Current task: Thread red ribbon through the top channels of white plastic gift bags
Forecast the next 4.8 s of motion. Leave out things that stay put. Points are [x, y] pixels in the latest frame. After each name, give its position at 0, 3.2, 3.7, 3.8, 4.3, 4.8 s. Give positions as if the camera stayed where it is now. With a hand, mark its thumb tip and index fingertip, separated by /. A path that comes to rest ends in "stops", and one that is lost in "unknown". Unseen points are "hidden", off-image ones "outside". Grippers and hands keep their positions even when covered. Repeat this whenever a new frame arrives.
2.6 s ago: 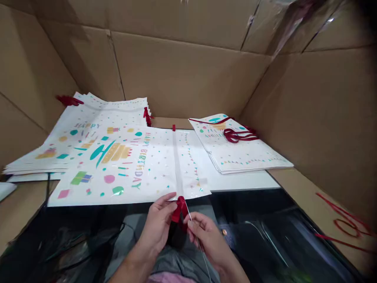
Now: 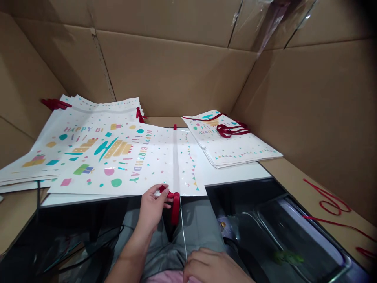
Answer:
white birthday gift bag: [133, 160] [107, 176] [115, 176] [115, 175] [122, 167] [122, 165]
red drawstring ribbon: [173, 201] [161, 132] [168, 134] [141, 231] [144, 229] [146, 229]
long metal threading needle: [184, 232] [201, 132] stops
right hand: outside [161, 138]/[160, 135] [167, 139]/[167, 137] stops

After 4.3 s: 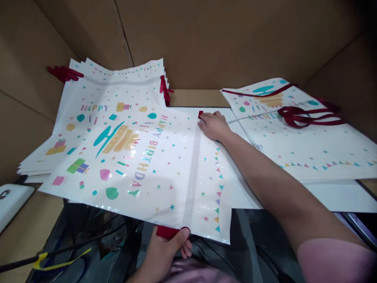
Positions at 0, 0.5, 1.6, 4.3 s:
white birthday gift bag: [144, 161] [146, 161] [142, 157] [254, 46]
red drawstring ribbon: [171, 232] [172, 233] [168, 228] [164, 95]
left hand: [189, 228]/[189, 244] [174, 233]/[177, 237] unknown
right hand: [199, 123]/[199, 118] [197, 122]/[200, 118] [197, 123]/[200, 118] [244, 119]/[237, 120]

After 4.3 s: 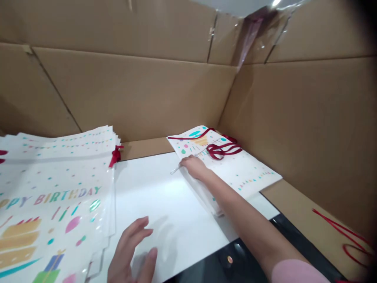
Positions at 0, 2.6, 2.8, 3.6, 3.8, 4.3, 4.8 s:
long metal threading needle: [190, 160] [283, 140] [299, 121] [271, 123] [255, 129] [271, 141] [300, 144]
bunch of red ribbons: [221, 150] hidden hidden [160, 162] [155, 163] [168, 159] [168, 159]
right hand: [185, 164]/[181, 165] [279, 138]/[277, 139] [290, 118]/[288, 120] [253, 128]/[254, 128] [251, 129]/[248, 130] [260, 138]/[260, 139] [291, 139]/[293, 141]

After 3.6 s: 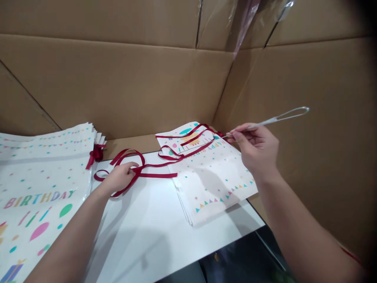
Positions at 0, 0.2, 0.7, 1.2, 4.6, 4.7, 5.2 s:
long metal threading needle: [256, 126] [242, 129] [256, 145] [289, 152] [199, 238] [187, 217] [183, 210]
white birthday gift bag: [206, 169] [206, 169] [206, 169] [210, 171] hidden outside [54, 200]
left hand: [132, 174]/[138, 168] [124, 178]/[128, 175] [194, 195]/[194, 181] [183, 183]/[183, 175] unknown
right hand: [234, 131]/[236, 131] [237, 131]/[234, 131] [243, 143]/[244, 143] [277, 146]/[280, 148] [169, 181]/[171, 173] [154, 181]/[157, 174] [153, 167]/[158, 168]

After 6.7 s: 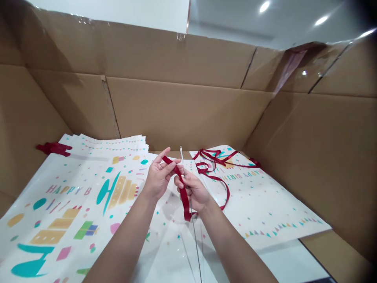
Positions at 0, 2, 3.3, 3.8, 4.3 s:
long metal threading needle: [190, 204] [297, 189] hidden [196, 154] [189, 193]
long red ribbon: [185, 200] [268, 211] [171, 199] [174, 200] [168, 208]
left hand: [177, 162]/[169, 149] [197, 166]/[200, 154] [162, 147]/[165, 150] [168, 150]/[172, 153] [175, 161]/[177, 176]
right hand: [179, 175]/[179, 172] [288, 153]/[279, 152] unknown

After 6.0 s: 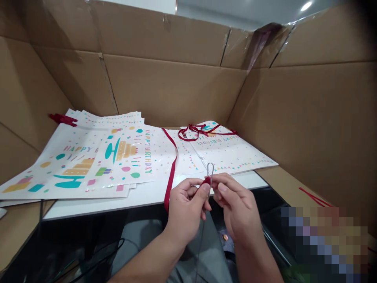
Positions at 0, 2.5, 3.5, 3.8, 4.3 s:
long metal threading needle: [207, 197] [212, 173] [263, 185] [213, 197] [203, 202]
white birthday gift bag: [144, 157] [152, 161] [141, 158] stops
long red ribbon: [169, 189] [175, 175] [228, 192] [203, 194] [192, 206]
left hand: [212, 182]/[209, 186] [163, 127]/[163, 120] [179, 204]/[178, 203] [191, 207]/[187, 198] [193, 203]/[187, 209]
right hand: [213, 181]/[207, 182] [207, 170]/[206, 180] [264, 171]/[254, 179] [212, 180]/[212, 194] [202, 189]/[201, 203]

